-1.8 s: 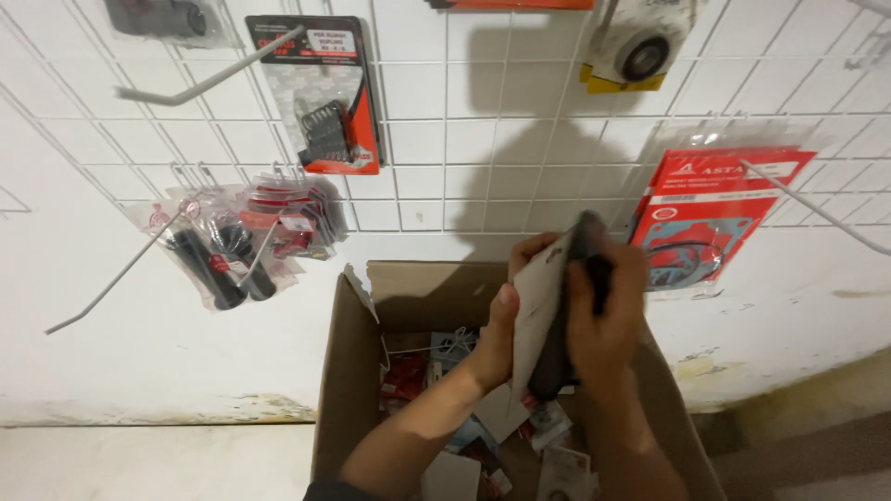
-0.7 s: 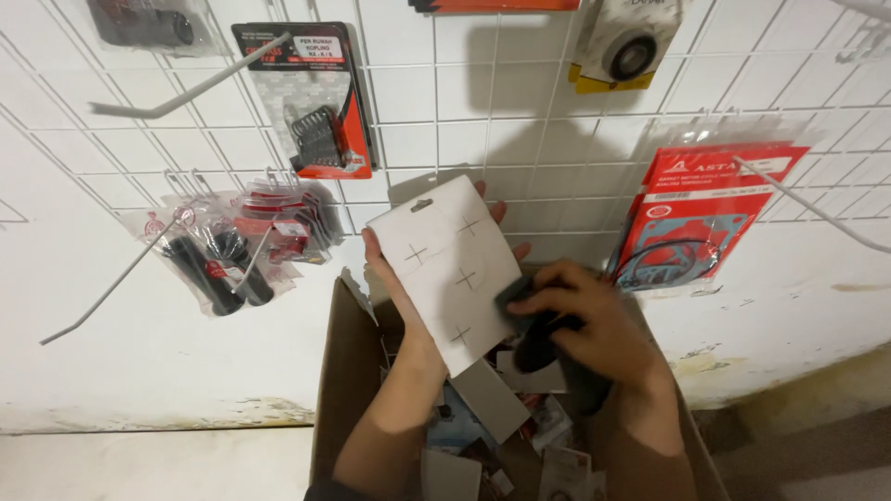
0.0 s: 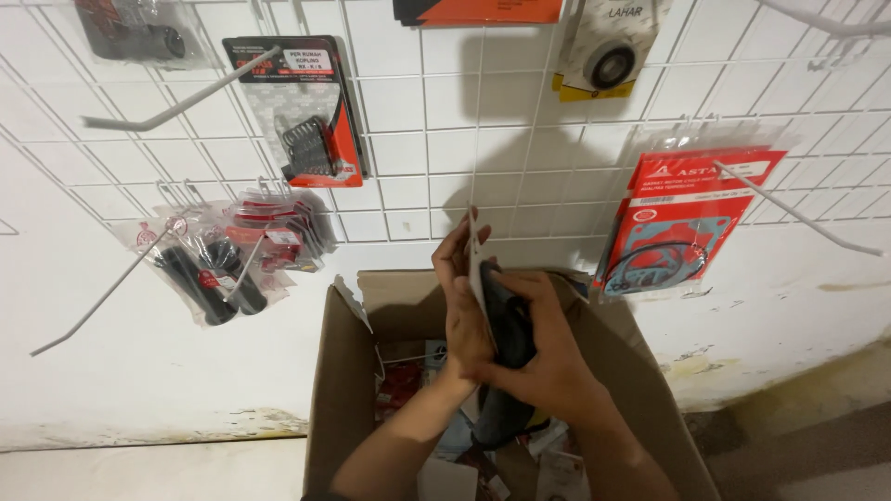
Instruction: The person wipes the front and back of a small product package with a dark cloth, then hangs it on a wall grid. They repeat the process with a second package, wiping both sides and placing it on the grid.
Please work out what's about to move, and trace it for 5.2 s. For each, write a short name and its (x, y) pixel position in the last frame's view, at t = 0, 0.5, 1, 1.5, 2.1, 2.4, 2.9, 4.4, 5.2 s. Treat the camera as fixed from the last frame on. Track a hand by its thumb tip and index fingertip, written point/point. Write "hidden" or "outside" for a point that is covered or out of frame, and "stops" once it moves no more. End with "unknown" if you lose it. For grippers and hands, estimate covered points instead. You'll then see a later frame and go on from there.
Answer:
black and orange oil seal package: (479, 276) (543, 287) (546, 285) (540, 271) (536, 278) (535, 281) (538, 282) (544, 272) (557, 261)
dark grey and yellow cloth: (507, 355) (599, 381) (569, 323) (558, 334) (558, 339) (566, 336) (574, 339) (558, 344) (549, 339)
left hand: (462, 283)/(467, 225) (508, 261)/(514, 251) (540, 284)/(527, 317) (517, 277)/(521, 282) (522, 288)/(530, 269) (525, 295)/(531, 266) (524, 291)/(529, 265) (526, 304)/(531, 263) (530, 312)/(538, 268)
right hand: (462, 375)/(490, 275) (588, 284)/(598, 249) (568, 274)/(578, 245) (564, 318)/(547, 268) (550, 305)/(560, 262) (561, 306)/(569, 258) (560, 324)/(563, 250) (552, 318)/(564, 277) (543, 331)/(544, 279)

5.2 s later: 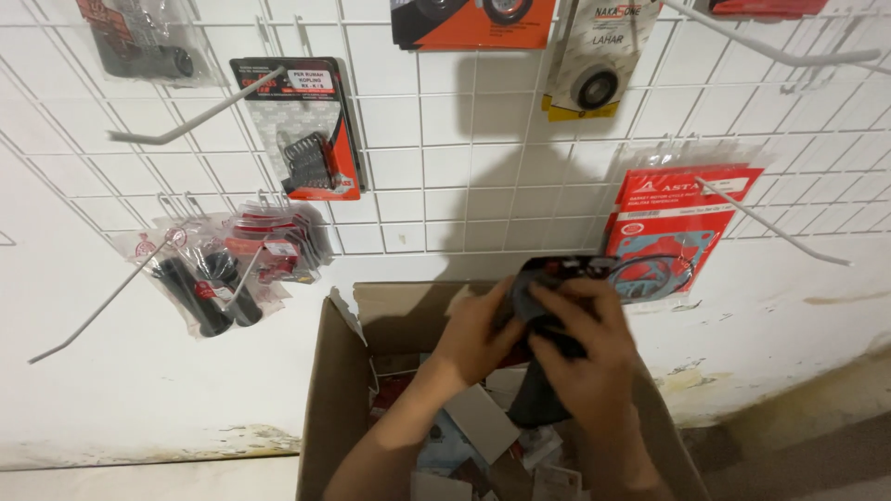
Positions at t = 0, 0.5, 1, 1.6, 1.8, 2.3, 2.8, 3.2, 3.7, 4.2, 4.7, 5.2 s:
black and orange oil seal package: (550, 274) (554, 275) (523, 293) (519, 295) (531, 302) (529, 303) (506, 291) (515, 297) (488, 284) (483, 277) (483, 277) (455, 263)
dark grey and yellow cloth: (543, 351) (548, 349) (549, 344) (550, 355) (572, 332) (573, 329) (566, 358) (552, 357) (546, 362) (538, 364) (532, 362) (559, 394)
left hand: (524, 325)/(532, 281) (526, 325)/(534, 285) (511, 303)/(516, 276) (504, 295)/(507, 263) (522, 300)/(521, 285) (516, 299)/(517, 292) (457, 261)/(480, 296) (483, 270)/(503, 284) (441, 261)/(474, 263) (442, 264)/(472, 252) (442, 267)/(472, 255) (388, 253)/(416, 231)
right hand: (537, 343)/(537, 291) (541, 331)/(544, 287) (545, 321)/(544, 276) (543, 327)/(535, 282) (580, 294)/(582, 257) (579, 296)/(582, 258) (558, 312)/(556, 272) (550, 324)/(540, 278) (532, 339)/(515, 301) (519, 345)/(505, 298) (508, 343)/(498, 299) (526, 357)/(501, 322)

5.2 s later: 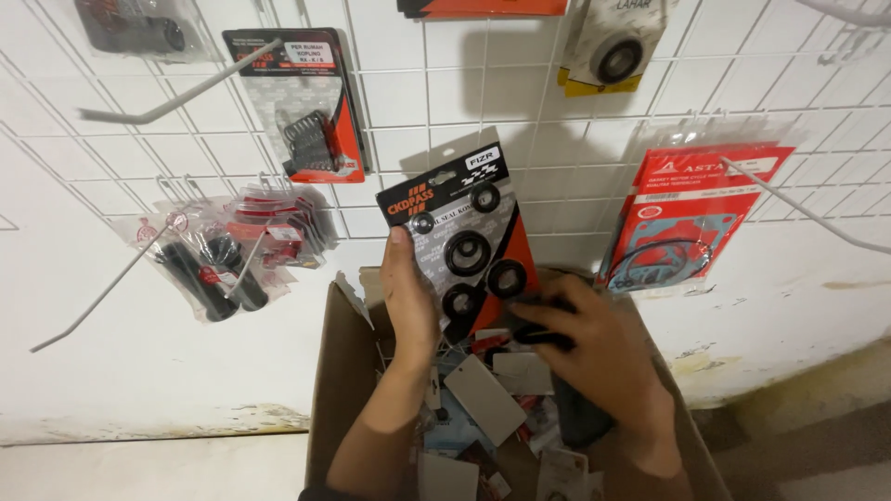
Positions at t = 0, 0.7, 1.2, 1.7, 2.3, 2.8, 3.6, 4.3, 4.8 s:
black and orange oil seal package: (465, 246) (477, 250) (509, 263) (493, 253) (502, 263) stops
dark grey and yellow cloth: (571, 383) (530, 396) (537, 377) (544, 368) (552, 378) (550, 383) (547, 381) (544, 382) (551, 384)
left hand: (395, 235)/(424, 212) (410, 252)/(443, 225) (446, 257)/(493, 245) (428, 250)/(468, 219) (435, 263)/(477, 235) stops
right hand: (538, 343)/(512, 308) (496, 380)/(478, 339) (518, 359)/(494, 315) (528, 353)/(509, 310) (527, 367)/(503, 328) (523, 387)/(492, 319) (521, 377)/(492, 315) (520, 376)/(492, 316) (524, 370)/(495, 315)

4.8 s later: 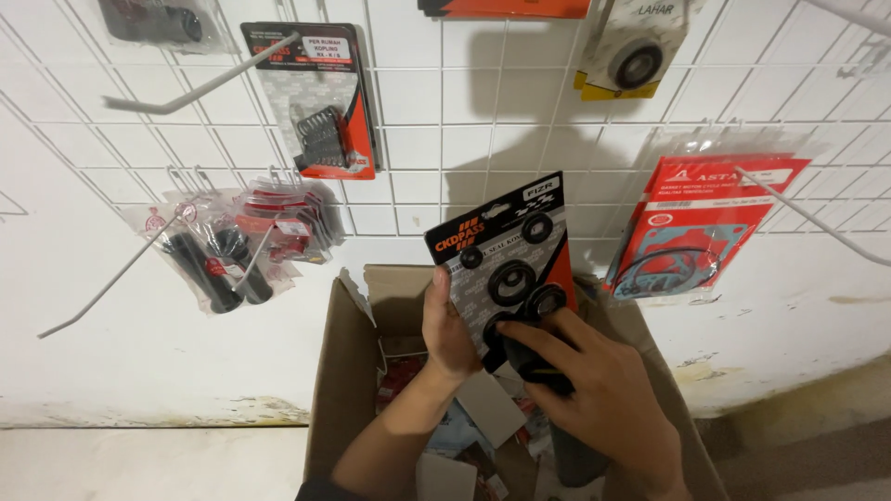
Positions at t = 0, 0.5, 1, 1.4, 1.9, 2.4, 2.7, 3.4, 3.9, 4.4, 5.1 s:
black and orange oil seal package: (508, 274) (501, 270) (502, 271) (523, 275) (515, 273) (506, 268) (534, 284) (551, 290) (556, 309) (549, 307) (526, 280)
dark grey and yellow cloth: (560, 397) (559, 379) (544, 379) (551, 357) (595, 384) (583, 385) (574, 362) (567, 365) (588, 342) (599, 339) (565, 359)
left hand: (439, 273)/(484, 245) (430, 268)/(469, 238) (440, 267)/(477, 234) (469, 274)/(489, 229) (448, 256)/(494, 234) (446, 254)/(468, 209) (490, 284)/(494, 256) (512, 266)/(548, 253) (542, 259)/(548, 239) (543, 269)/(558, 244) (486, 253)/(496, 241)
right hand: (532, 381)/(503, 325) (544, 384)/(540, 321) (525, 381)/(511, 339) (543, 355)/(535, 305) (589, 346)/(583, 300) (557, 354)/(552, 306) (574, 323)/(570, 278) (567, 339)/(551, 293) (600, 300)/(594, 260) (624, 291)/(617, 254) (571, 325)/(556, 278)

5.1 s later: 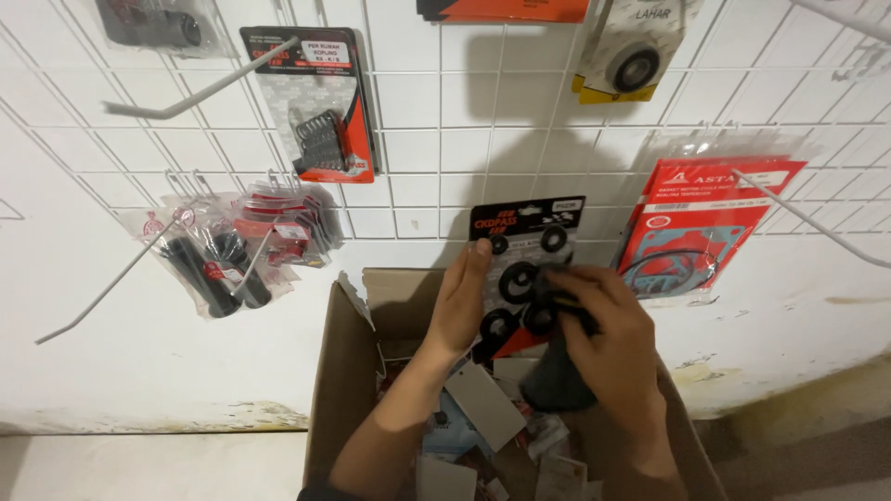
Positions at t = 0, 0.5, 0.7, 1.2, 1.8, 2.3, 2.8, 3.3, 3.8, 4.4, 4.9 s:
black and orange oil seal package: (521, 277) (519, 279) (519, 280) (517, 277) (520, 281) (531, 289) (543, 280) (517, 276) (547, 298) (488, 267) (473, 266)
dark grey and yellow cloth: (560, 355) (568, 371) (568, 375) (566, 383) (554, 372) (556, 349) (536, 349) (552, 383) (567, 349) (563, 367) (485, 485)
left hand: (481, 250)/(492, 239) (480, 253)/(490, 243) (478, 253)/(496, 243) (478, 250)/(498, 236) (479, 251)/(494, 240) (496, 247)/(509, 242) (537, 246)/(525, 244) (471, 248)/(484, 239) (524, 262)/(526, 252) (449, 231)/(464, 213) (420, 237)/(451, 233)
right hand: (565, 321)/(551, 275) (565, 321)/(555, 276) (569, 321)/(552, 276) (559, 341)/(533, 306) (566, 339)/(537, 304) (552, 313)/(553, 281) (546, 315)/(532, 289) (530, 356)/(516, 314) (582, 288)/(590, 260) (520, 333)/(525, 301) (541, 339)/(532, 284)

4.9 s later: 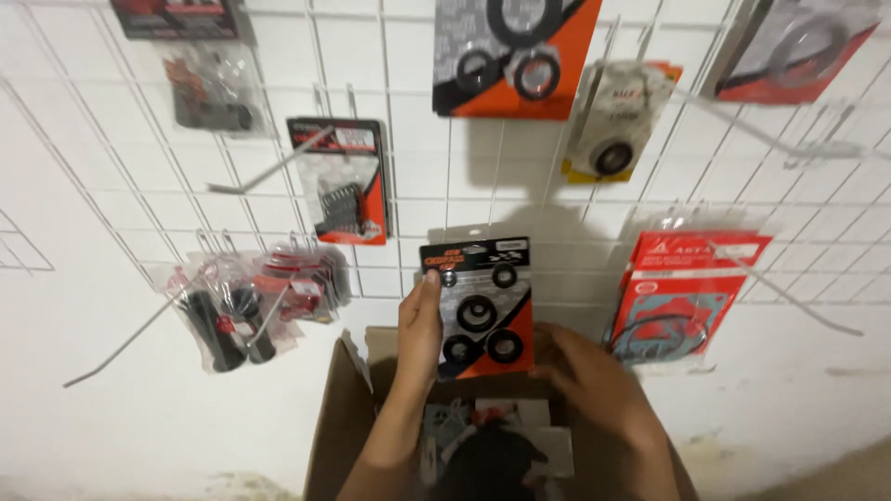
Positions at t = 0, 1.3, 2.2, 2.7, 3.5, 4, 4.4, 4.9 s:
black and orange oil seal package: (477, 308) outside outside outside hidden hidden hidden hidden
dark grey and yellow cloth: (490, 465) (490, 465) (490, 465) (490, 465) (490, 465) (516, 285) (527, 293) (526, 254)
small red plastic packet: (408, 414) (408, 414) (408, 414) (408, 414) (408, 414) (408, 414) (449, 250) (486, 245)
left hand: (430, 281)/(457, 278) outside outside outside (523, 181)/(524, 174) (486, 234)/(480, 229) (451, 269)/(442, 260) (464, 267)/(465, 264)
right hand: (543, 378)/(532, 326) outside outside outside (518, 244)/(524, 239) (476, 315)/(478, 263) (524, 278)/(502, 269) (535, 283)/(526, 228)

